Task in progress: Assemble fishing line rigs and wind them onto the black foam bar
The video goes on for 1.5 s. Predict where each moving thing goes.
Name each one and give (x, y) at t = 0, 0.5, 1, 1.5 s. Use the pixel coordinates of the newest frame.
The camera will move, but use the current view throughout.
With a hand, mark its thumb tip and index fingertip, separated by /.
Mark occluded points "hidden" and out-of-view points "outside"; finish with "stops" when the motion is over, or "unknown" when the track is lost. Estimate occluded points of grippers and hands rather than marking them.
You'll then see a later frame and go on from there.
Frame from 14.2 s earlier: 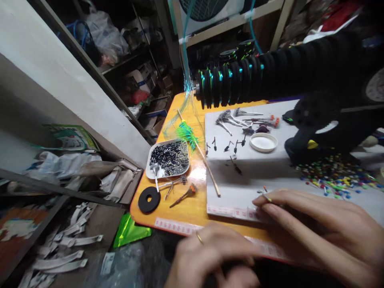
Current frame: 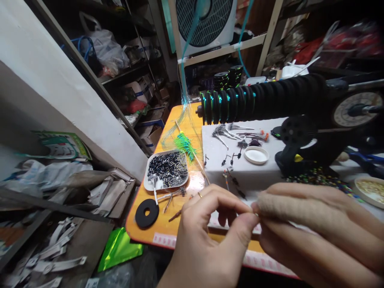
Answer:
thin fishing line rig with small fittings: (255, 214) (252, 213) (247, 212) (249, 220)
left hand: (254, 212)/(255, 223) (237, 214)/(251, 228) (249, 219)/(244, 218) (237, 221)/(237, 227)

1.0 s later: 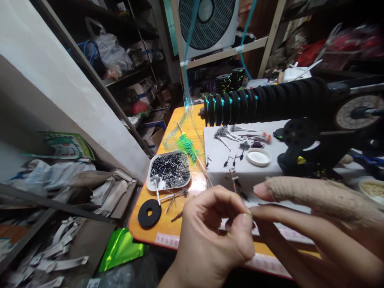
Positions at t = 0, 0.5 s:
thin fishing line rig with small fittings: (250, 213) (252, 220)
left hand: (252, 219)/(247, 218) (239, 221)/(240, 227)
right hand: (263, 220)/(251, 210) (252, 231)/(259, 218)

